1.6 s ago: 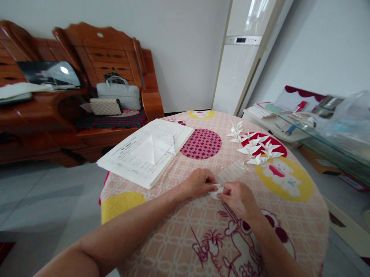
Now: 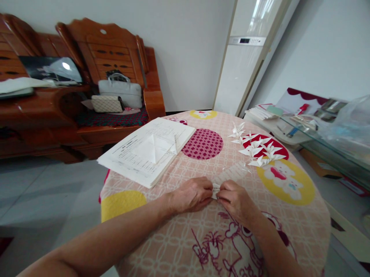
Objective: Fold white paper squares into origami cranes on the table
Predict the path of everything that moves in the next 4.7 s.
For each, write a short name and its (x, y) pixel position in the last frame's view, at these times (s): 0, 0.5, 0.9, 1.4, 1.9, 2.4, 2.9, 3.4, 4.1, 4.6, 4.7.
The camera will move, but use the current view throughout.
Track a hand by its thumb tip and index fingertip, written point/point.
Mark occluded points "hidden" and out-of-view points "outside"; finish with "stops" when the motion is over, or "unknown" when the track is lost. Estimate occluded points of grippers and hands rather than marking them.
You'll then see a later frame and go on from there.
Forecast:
left hand: (212, 200)/(206, 202) (214, 199)/(213, 200) (212, 196)/(213, 198) (214, 195)/(215, 197) (210, 193)/(210, 197) (210, 192)/(209, 195) (210, 192)/(208, 193) (213, 192)/(210, 190) (212, 192)/(209, 190) (203, 194)/(210, 189) (203, 193)/(213, 186)
right hand: (219, 196)/(219, 204) (221, 197)/(219, 205) (221, 194)/(219, 201) (220, 193)/(219, 200) (221, 193)/(220, 199) (222, 193)/(221, 199) (222, 193)/(221, 198) (220, 193)/(221, 197) (220, 193)/(225, 198) stops

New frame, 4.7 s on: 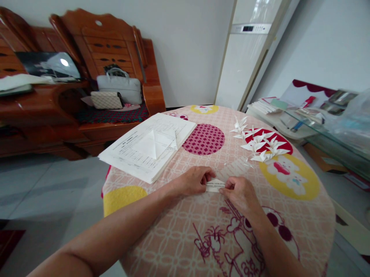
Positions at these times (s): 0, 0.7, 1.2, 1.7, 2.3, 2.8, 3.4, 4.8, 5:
partly folded white paper crane: (216, 185) (218, 176) (222, 184) (219, 186) (218, 188) (220, 190) (218, 186) stops
left hand: (205, 188)/(215, 181) (215, 173)/(211, 178) (223, 183)/(219, 185) (217, 183)/(211, 189) (209, 183)/(217, 185) (213, 191)/(216, 190) (214, 190)/(215, 192) (211, 188)/(214, 189) (212, 187)/(213, 189)
right hand: (223, 189)/(226, 193) (222, 180)/(227, 191) (221, 182)/(222, 189) (220, 183)/(221, 190) (222, 184)/(225, 186) (221, 193)/(217, 191) (220, 192)/(218, 196) (225, 188)/(224, 195) (224, 188)/(224, 194)

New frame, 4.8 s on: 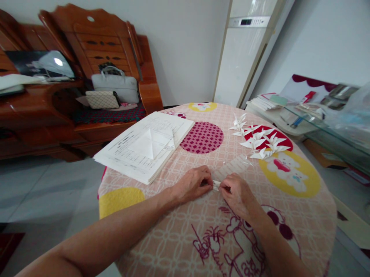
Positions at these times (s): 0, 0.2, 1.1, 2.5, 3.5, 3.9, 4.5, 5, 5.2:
partly folded white paper crane: (216, 185) (216, 185) (215, 184) (217, 185) (218, 184) (221, 179) (224, 172) stops
left hand: (210, 188)/(212, 188) (210, 186)/(212, 189) (208, 184)/(208, 187) (203, 184)/(209, 181) (212, 187)/(213, 182) (215, 186)/(212, 185) (218, 175)/(217, 176) (214, 175)/(216, 175) (213, 175)/(218, 173)
right hand: (224, 187)/(223, 194) (223, 187)/(223, 193) (223, 187)/(222, 191) (231, 190)/(228, 193) (221, 189)/(218, 177) (221, 180)/(219, 169) (222, 174)/(220, 178) stops

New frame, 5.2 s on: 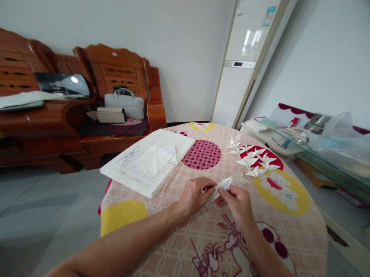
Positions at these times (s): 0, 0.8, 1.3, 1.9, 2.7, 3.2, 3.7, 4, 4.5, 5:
left hand: (212, 190)/(217, 188) (214, 189)/(216, 189) (216, 190)/(215, 190) (216, 189)/(214, 190) (215, 190)/(213, 189) (215, 190)/(215, 192) (216, 189)/(215, 189) (217, 188)/(215, 189) (218, 188)/(214, 188) (221, 194)/(219, 190)

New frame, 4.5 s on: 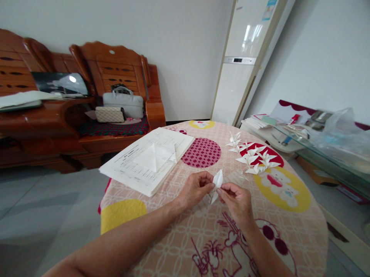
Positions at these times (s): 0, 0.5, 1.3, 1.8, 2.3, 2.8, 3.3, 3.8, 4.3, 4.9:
partly folded white paper crane: (217, 185) (216, 189) (216, 193) (218, 193) (219, 191) (219, 190) (216, 196) (213, 192) (211, 199) (210, 202)
left hand: (218, 186)/(214, 186) (221, 192)/(218, 188) (220, 190)/(218, 189) (221, 191)/(215, 197) (220, 194)/(213, 201) (217, 193)/(211, 199) (214, 189)/(210, 188) (215, 191)/(213, 175) (211, 194)/(211, 173) (205, 202)/(213, 201)
right hand: (218, 190)/(218, 193) (219, 189)/(220, 195) (218, 190)/(222, 200) (217, 191)/(220, 200) (219, 189)/(223, 199) (219, 188)/(222, 199) (217, 196)/(221, 203) (215, 192)/(215, 198) (213, 199)/(216, 209) (219, 204)/(210, 201)

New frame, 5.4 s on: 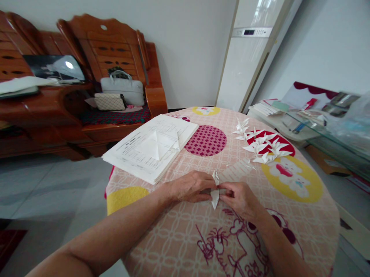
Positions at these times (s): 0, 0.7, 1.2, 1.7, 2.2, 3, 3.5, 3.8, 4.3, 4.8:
left hand: (212, 199)/(217, 194) (213, 188)/(213, 191) (212, 183)/(210, 186) (212, 187)/(212, 187) (212, 186)/(213, 188) (211, 181)/(208, 184) (212, 181)/(208, 183) (212, 181)/(208, 182) (213, 184)/(216, 186) (211, 185)/(213, 181)
right hand: (221, 197)/(215, 191) (219, 189)/(221, 198) (220, 186)/(220, 193) (219, 188)/(219, 192) (220, 187)/(220, 195) (220, 183)/(219, 189) (220, 184)/(219, 190) (220, 184)/(219, 189) (219, 185)/(220, 188) (221, 188)/(222, 188)

